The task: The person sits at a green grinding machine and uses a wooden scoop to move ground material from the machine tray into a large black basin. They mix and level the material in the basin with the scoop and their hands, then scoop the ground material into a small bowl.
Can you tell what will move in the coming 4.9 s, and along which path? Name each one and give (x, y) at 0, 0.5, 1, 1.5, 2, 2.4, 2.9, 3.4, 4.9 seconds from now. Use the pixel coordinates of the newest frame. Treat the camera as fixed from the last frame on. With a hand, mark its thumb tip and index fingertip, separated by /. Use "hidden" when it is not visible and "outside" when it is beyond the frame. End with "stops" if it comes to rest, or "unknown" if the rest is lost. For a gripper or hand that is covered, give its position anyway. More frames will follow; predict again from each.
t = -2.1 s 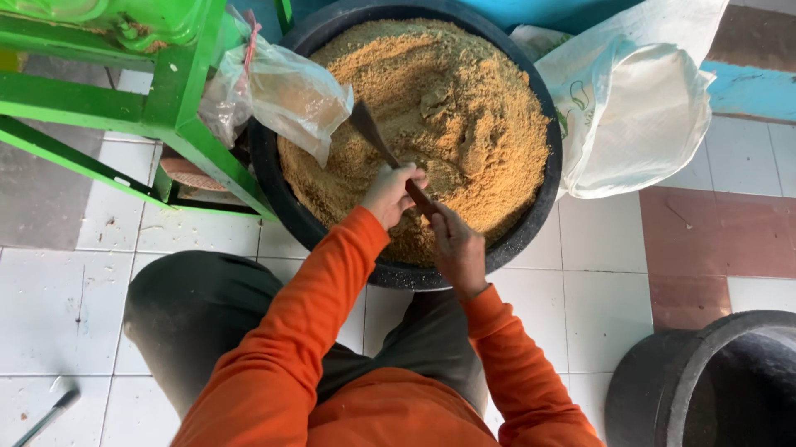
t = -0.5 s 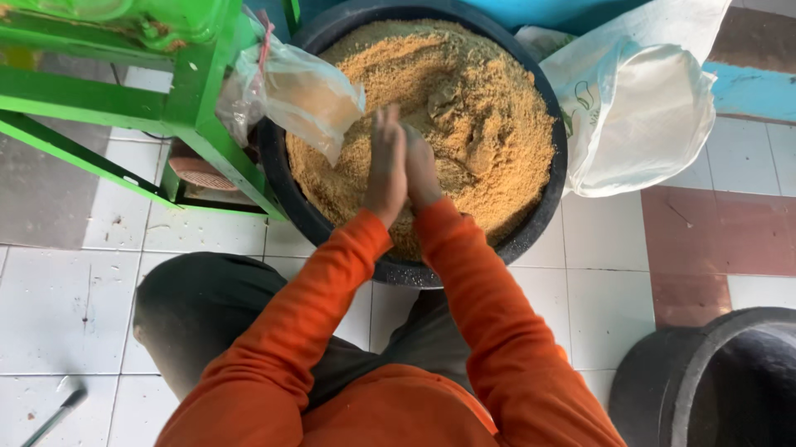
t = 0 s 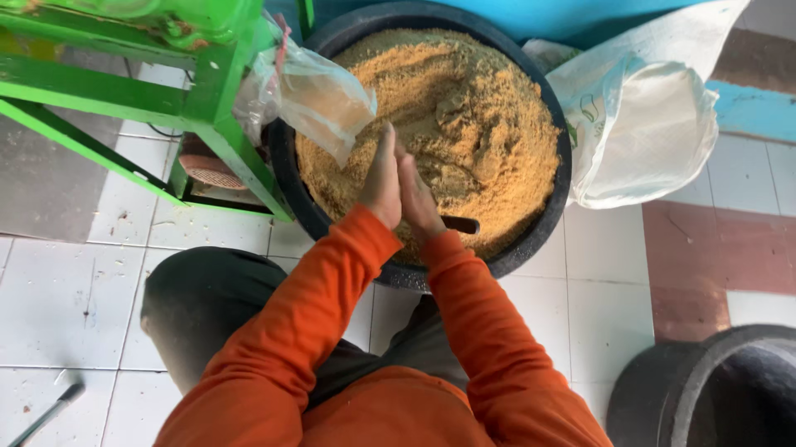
long wooden spatula: (455, 223) (455, 223) (455, 223) (444, 213) (460, 203) (445, 244) (443, 245) (448, 243) outside
left hand: (389, 148)/(406, 137) (415, 199)/(421, 178) (355, 152)/(387, 140) (139, 288)/(99, 245) (249, 216)/(256, 190) (266, 96)/(281, 86) (268, 99)/(292, 89) (316, 140)/(332, 152) (191, 405)/(180, 401)
right hand: (409, 148)/(393, 133) (382, 190)/(380, 160) (411, 198)/(401, 144) (449, 203)/(464, 191) (497, 202)/(497, 193) (472, 265)/(475, 252) (465, 269)/(467, 256) (474, 279)/(476, 267) outside

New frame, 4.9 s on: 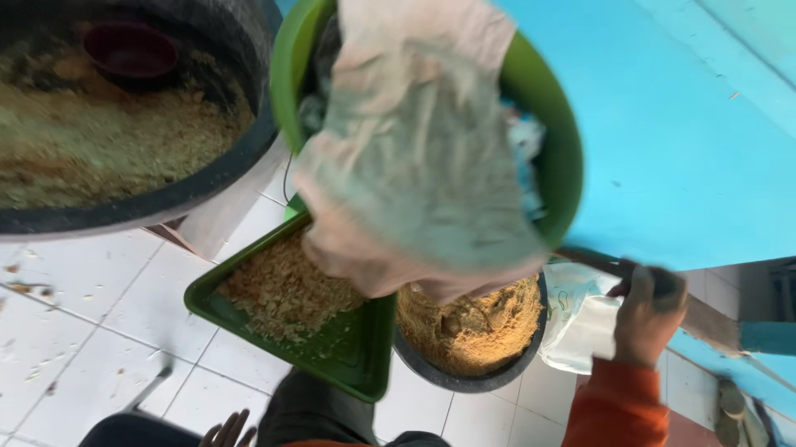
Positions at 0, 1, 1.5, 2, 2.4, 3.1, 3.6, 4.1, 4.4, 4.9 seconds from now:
long wooden spatula: (602, 262) (433, 421) (404, 425) (406, 396) (389, 418) (390, 372) (352, 302) (342, 287) stops
left hand: (249, 409)/(234, 402) (269, 262)/(267, 263) (269, 250)/(292, 238) (307, 242)/(312, 241) (364, 233)/(366, 237) (353, 249)/(349, 248) (307, 276)/(305, 274) (303, 276)/(303, 272) (301, 273)/(300, 269) (299, 265)/(296, 260)
right hand: (643, 270)/(641, 270) outside outside outside outside outside (351, 371)/(372, 379) (333, 354)/(352, 366) (332, 356)/(352, 368) (335, 347)/(353, 354)

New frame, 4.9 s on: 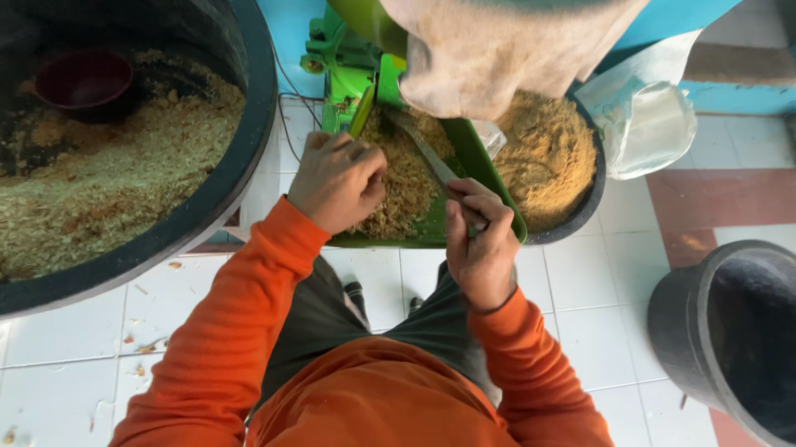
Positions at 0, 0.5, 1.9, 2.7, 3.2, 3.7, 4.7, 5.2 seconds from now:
long wooden spatula: (435, 165) (486, 200) (438, 190) (468, 178) (463, 174) (531, 225) (440, 192) (447, 197)
left hand: (375, 182)/(371, 177) (366, 172)/(364, 167) (344, 182)/(344, 158) (369, 185)/(368, 159) (358, 190)/(357, 166) (383, 138)/(383, 137) (343, 185)/(335, 195) (344, 170)/(335, 180)
right hand: (458, 221)/(481, 216) (511, 245)/(539, 245) (466, 229)/(488, 227) (510, 242)/(522, 234) (507, 227)/(521, 223) (613, 271)/(641, 278) (456, 225)/(474, 222) (462, 225)/(480, 222)

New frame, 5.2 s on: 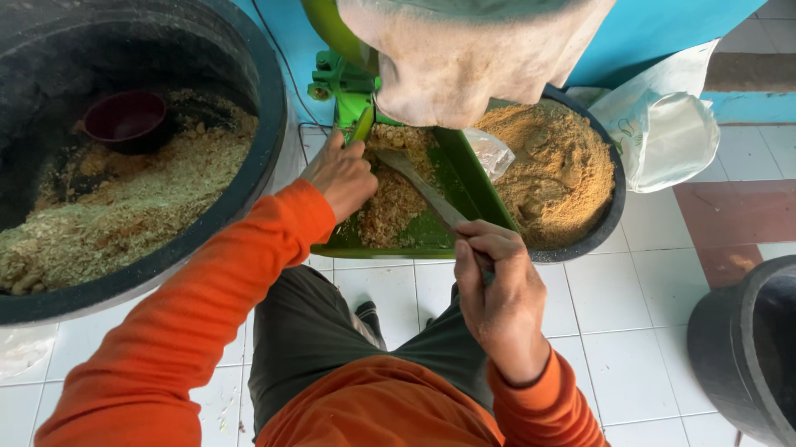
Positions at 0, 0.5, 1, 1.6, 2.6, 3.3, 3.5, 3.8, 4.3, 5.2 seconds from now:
long wooden spatula: (438, 205) (443, 190) (467, 197) (453, 193) (490, 216) (455, 192) (487, 276) (397, 193) (410, 202) (476, 280)
left hand: (350, 188)/(342, 197) (358, 170)/(352, 176) (379, 189)/(376, 183) (390, 229)/(391, 216) (377, 201)/(371, 202) (332, 206)/(338, 188) (333, 198)/(337, 175) (337, 185)/(343, 155) (363, 192)/(367, 147) (363, 188)/(368, 153)
right hand: (454, 233)/(470, 228) (461, 229)/(474, 223) (490, 225)/(503, 221) (488, 238)/(503, 237) (539, 268)/(561, 265) (499, 237)/(512, 232) (564, 332)/(569, 325) (428, 245)/(432, 230) (432, 228)/(445, 227) (535, 323)/(559, 306)

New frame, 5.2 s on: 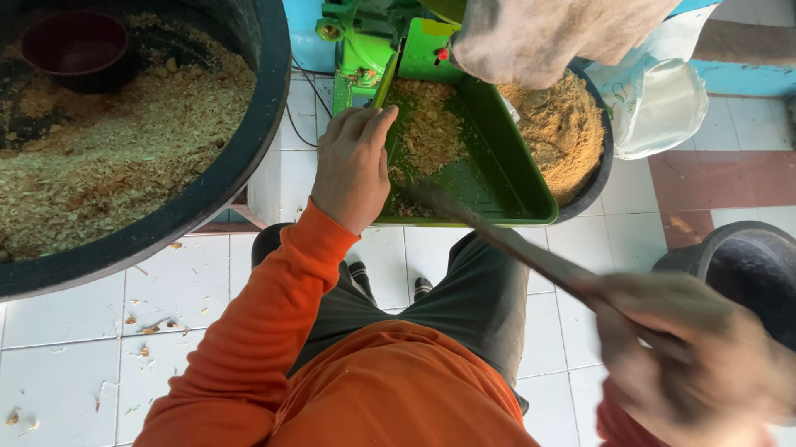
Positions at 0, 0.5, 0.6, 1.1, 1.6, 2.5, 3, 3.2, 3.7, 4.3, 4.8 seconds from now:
long wooden spatula: (529, 255) (479, 227) (456, 163) (499, 176) (502, 152) (467, 151) (478, 172) (479, 141) (468, 146) (488, 143) (481, 158)
left hand: (379, 147)/(389, 108) (374, 142)/(385, 98) (375, 148)/(386, 101) (382, 160)/(397, 124) (382, 165)/(397, 126) (383, 167)/(399, 126) stops
right hand: (593, 299)/(625, 284) (535, 266)/(550, 255) (485, 219)/(493, 204) (547, 226)/(567, 219) (546, 200)/(561, 199) (487, 199)/(492, 189) (515, 229)/(520, 218) (498, 189)/(502, 174) (489, 189)/(492, 171) (519, 196)/(519, 174) (522, 222)/(524, 199)

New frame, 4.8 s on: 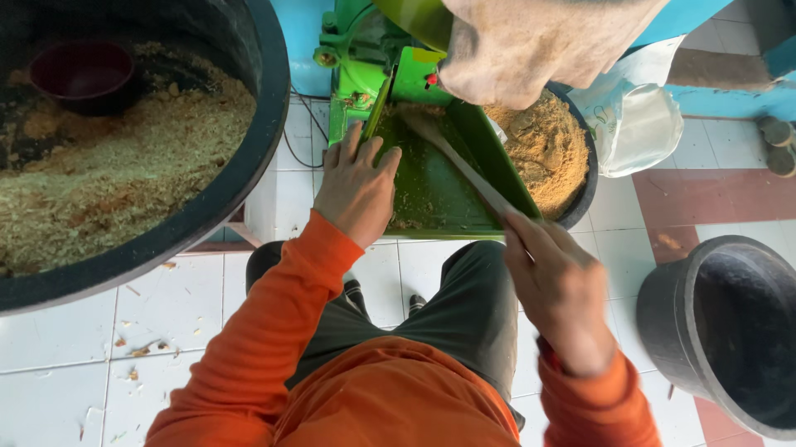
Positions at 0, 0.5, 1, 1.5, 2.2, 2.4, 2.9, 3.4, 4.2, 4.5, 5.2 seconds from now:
long wooden spatula: (470, 174) (468, 178) (476, 192) (449, 181) (470, 155) (511, 192) (505, 168) (482, 164) (531, 154) (486, 135) hidden
left hand: (382, 185)/(392, 150) (378, 175)/(386, 145) (378, 169)/(388, 142) (377, 167)/(387, 140) (374, 164)/(384, 131) (363, 154)/(373, 119) (360, 144)/(367, 110) (355, 141)/(347, 101) (214, 165)/(170, 127) (68, 201)/(12, 172) (21, 223)/outside
right hand: (510, 233)/(511, 211) (506, 230)/(504, 208) (521, 241)/(520, 221) (479, 225)/(477, 201) (490, 189)/(490, 169) (564, 252)/(563, 228) (561, 212)/(560, 196) (550, 230)/(554, 201) (593, 217)/(593, 194) (557, 192)/(558, 164) (167, 82)/(212, 89)

